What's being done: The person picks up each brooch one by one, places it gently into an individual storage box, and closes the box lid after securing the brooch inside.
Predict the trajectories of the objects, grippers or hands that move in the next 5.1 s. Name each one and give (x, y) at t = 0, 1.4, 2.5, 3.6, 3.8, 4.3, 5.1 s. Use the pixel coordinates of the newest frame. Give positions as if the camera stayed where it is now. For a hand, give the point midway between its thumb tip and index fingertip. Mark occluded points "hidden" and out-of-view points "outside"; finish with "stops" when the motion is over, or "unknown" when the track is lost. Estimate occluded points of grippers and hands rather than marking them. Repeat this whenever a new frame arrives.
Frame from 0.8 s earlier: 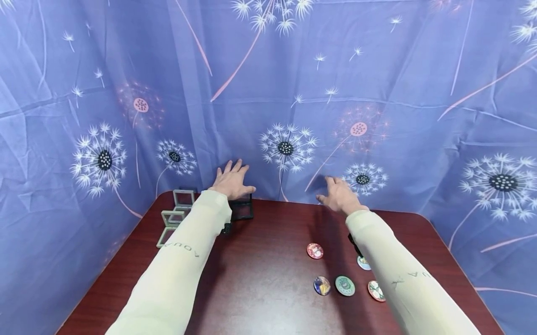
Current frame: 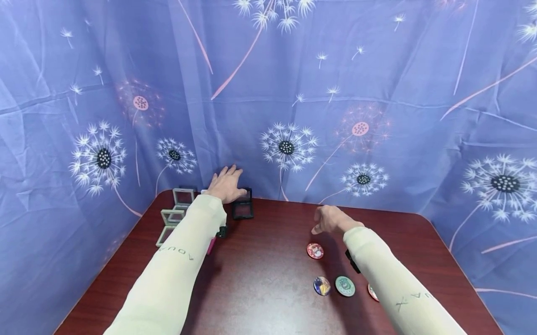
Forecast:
round red and white brooch: (315, 250) (315, 250) (316, 249) (318, 247) (319, 246) (319, 243) (317, 240)
left hand: (246, 179) (246, 186) (242, 190) (241, 190) (241, 190) (242, 191) (246, 194)
right hand: (318, 228) (318, 247) (321, 246) (322, 242) (323, 241) (325, 238) (323, 235)

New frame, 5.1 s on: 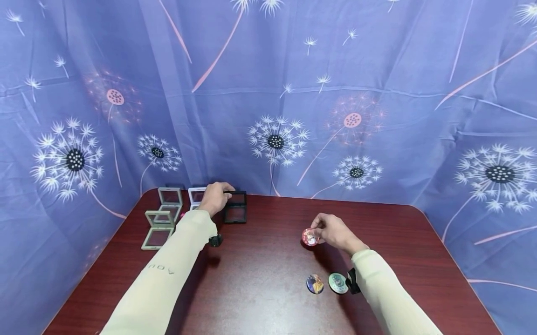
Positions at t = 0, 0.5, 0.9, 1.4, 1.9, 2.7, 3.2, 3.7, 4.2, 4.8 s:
black hinged display box: (236, 207) (238, 210) (242, 212) (246, 215) (251, 220) (255, 227) (260, 231) (264, 232) (267, 232) (272, 234)
round red and white brooch: (310, 237) (305, 234) (301, 231) (298, 231) (294, 229) (293, 226) (291, 227) (287, 226) (284, 227) (283, 230)
left hand: (235, 192) (237, 195) (240, 197) (244, 200) (250, 203) (251, 211) (256, 214) (260, 213) (264, 216) (267, 218)
right hand: (315, 232) (311, 229) (307, 226) (305, 226) (301, 224) (300, 222) (297, 223) (294, 223) (292, 223) (291, 225)

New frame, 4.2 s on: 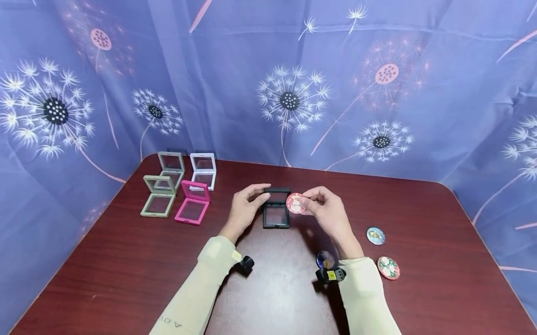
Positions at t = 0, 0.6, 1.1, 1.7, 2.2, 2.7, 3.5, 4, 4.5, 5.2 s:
black hinged display box: (276, 208) (281, 210) (283, 212) stops
round red and white brooch: (295, 203) (293, 207) (291, 210) (289, 213) (287, 215) (285, 218) stops
right hand: (304, 200) (302, 202) (299, 205) (296, 207) (294, 209) (293, 213) (293, 213) (294, 213) (294, 214) (301, 213)

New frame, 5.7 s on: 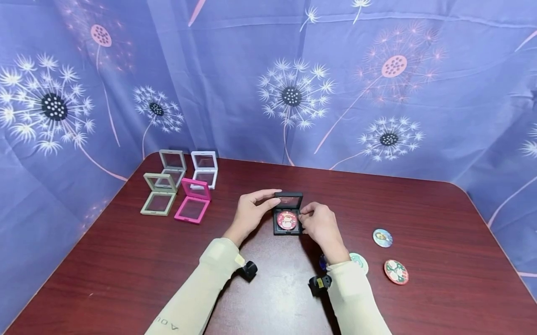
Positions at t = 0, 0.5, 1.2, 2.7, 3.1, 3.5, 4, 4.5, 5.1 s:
left hand: (282, 195) (281, 194) (283, 200) (284, 216) (284, 218) (283, 220) (284, 215) (277, 211) (281, 215)

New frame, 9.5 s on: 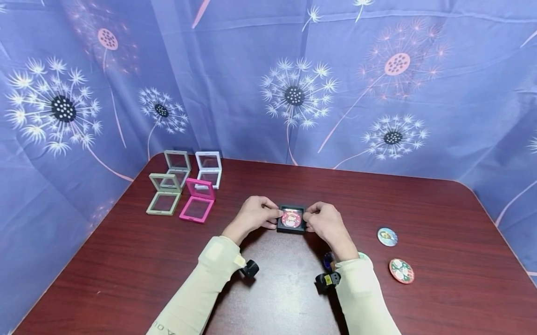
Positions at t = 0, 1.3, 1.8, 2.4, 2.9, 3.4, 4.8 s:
black hinged display box: (292, 220) (296, 216) (299, 214) (304, 209) (311, 204) (316, 201) (330, 198)
round red and white brooch: (291, 220) (295, 215) (298, 213) (304, 208) (310, 204) (316, 201) (329, 198)
left hand: (284, 213) (275, 204) (270, 198) (259, 188) (251, 180) (236, 170) (201, 168)
right hand: (308, 215) (312, 212) (314, 210) (321, 206) (327, 202) (333, 200) (347, 198)

